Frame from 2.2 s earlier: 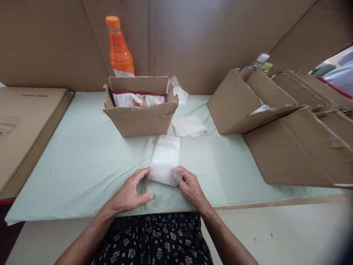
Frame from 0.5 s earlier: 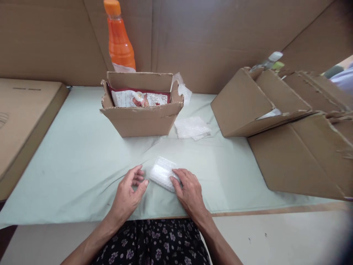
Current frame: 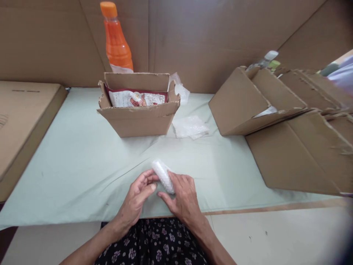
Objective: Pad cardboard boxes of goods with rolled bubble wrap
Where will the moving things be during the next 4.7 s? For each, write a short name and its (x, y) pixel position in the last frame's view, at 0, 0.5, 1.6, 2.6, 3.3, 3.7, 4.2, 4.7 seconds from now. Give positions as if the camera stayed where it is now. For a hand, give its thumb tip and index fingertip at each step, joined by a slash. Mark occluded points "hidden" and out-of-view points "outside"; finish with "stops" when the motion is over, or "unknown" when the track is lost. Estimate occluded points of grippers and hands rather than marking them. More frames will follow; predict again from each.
long bubble wrap sheet: (163, 177) (156, 177) (135, 94) (143, 107) (143, 107) hidden hidden hidden
cardboard box with snack bags: (140, 108) (140, 108) (144, 107) (144, 108) (131, 137) (286, 182) (285, 163) (277, 158)
left hand: (155, 182)/(155, 171) (156, 180)/(154, 169) (121, 119)/(128, 110) (114, 127)/(101, 111) (111, 160)/(100, 145) (227, 159)/(225, 146) (238, 185)/(245, 168) (195, 206)/(201, 197)
right hand: (161, 187)/(165, 173) (159, 192)/(159, 181) (146, 95)/(141, 90) (191, 114)/(191, 107) (176, 157)/(176, 139) (261, 219)/(278, 213) (249, 199)/(261, 191) (208, 149)/(203, 137)

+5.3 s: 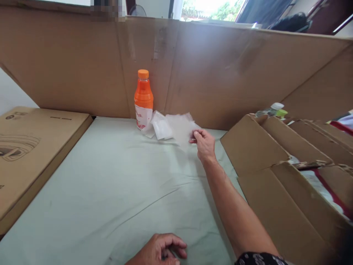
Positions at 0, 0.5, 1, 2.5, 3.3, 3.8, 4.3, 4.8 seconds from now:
long bubble wrap sheet: hidden hidden hidden hidden (192, 176) (178, 148) (168, 128) (168, 128)
small bubble wrap sheet: (183, 131) (172, 125) (172, 125) (172, 125) (172, 125) hidden hidden hidden
curled bubble wrap sheet: (293, 160) (293, 160) (293, 160) (293, 160) (226, 133) (201, 124) (191, 132) (191, 132)
right hand: (194, 131)/(189, 131) (176, 129)/(177, 122) (180, 156)/(179, 149) (343, 229)/(318, 211) (278, 150)/(291, 158) (283, 114)/(272, 113) outside outside

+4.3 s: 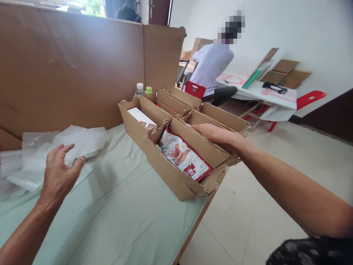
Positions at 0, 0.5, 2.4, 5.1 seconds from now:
cardboard box with snack bags: (185, 160) (185, 160) (184, 174) (182, 159)
left hand: (86, 154)/(75, 144) (90, 165)/(92, 162) (186, 150)/(197, 149) (142, 210)/(145, 199)
right hand: (194, 139)/(192, 136) (213, 151)/(212, 151) (158, 116)/(158, 116) (218, 133)/(210, 130)

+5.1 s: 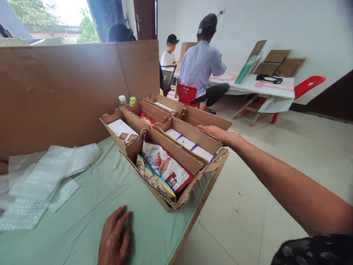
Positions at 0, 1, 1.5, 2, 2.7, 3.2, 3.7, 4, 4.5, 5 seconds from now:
long bubble wrap sheet: (44, 175) (44, 175) (44, 175) (44, 175) (44, 175) (44, 175) (44, 175) (29, 180) outside outside
cardboard box with snack bags: (165, 172) (165, 172) (165, 172) (165, 172) (165, 172) (165, 172) (165, 172) (165, 172) (161, 162) (96, 215)
left hand: (126, 225)/(129, 212) (126, 226)/(130, 214) (126, 224)/(131, 214) (125, 223)/(130, 213) (149, 205)/(146, 181) (89, 232)/(88, 211) (39, 224)/(38, 210) (36, 227)/(35, 213) (30, 227)/(32, 214) outside
right hand: (200, 135)/(194, 133) (205, 141)/(203, 142) (192, 120)/(192, 120) (181, 123)/(181, 127) (171, 153)/(171, 153) (131, 244)/(113, 248) (45, 203)/(40, 192) (35, 169)/(37, 167) (116, 179)/(115, 160) outside

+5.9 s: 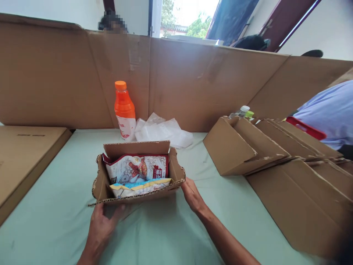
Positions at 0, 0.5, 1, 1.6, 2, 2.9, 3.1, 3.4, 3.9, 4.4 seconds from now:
long bubble wrap sheet: (157, 132) (153, 132) (197, 196) (197, 214) (188, 205) (172, 239) (174, 231) (173, 227) (169, 237) (161, 231)
cardboard box with snack bags: (138, 177) (138, 185) (126, 179) (142, 158) stops
left hand: (120, 202)/(111, 196) (121, 207)/(119, 212) (119, 203)/(109, 194) (131, 180)/(122, 169) (154, 247)/(158, 226) outside outside/(160, 237) (159, 243)/(161, 219) (160, 250)/(164, 233) (154, 242)/(146, 214)
right hand: (177, 173)/(167, 173) (153, 129)/(150, 129) (217, 210)/(208, 208) (184, 186)/(179, 169) (191, 243)/(184, 225) outside (187, 257)/(181, 250) (193, 263)/(192, 241) (185, 255)/(179, 242) (170, 241)/(166, 232)

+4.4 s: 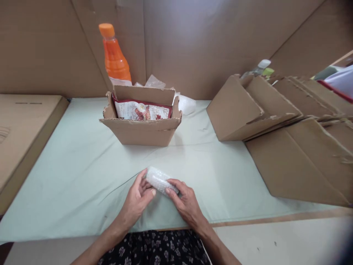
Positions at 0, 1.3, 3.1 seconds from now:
long bubble wrap sheet: (161, 181) (140, 118) hidden
cardboard box with snack bags: (142, 119) (142, 119) outside
left hand: (153, 187)/(148, 170) (117, 132)/(88, 109) (21, 117)/outside
right hand: (168, 187)/(164, 182) (152, 109)/(151, 111) (40, 113)/(39, 99)

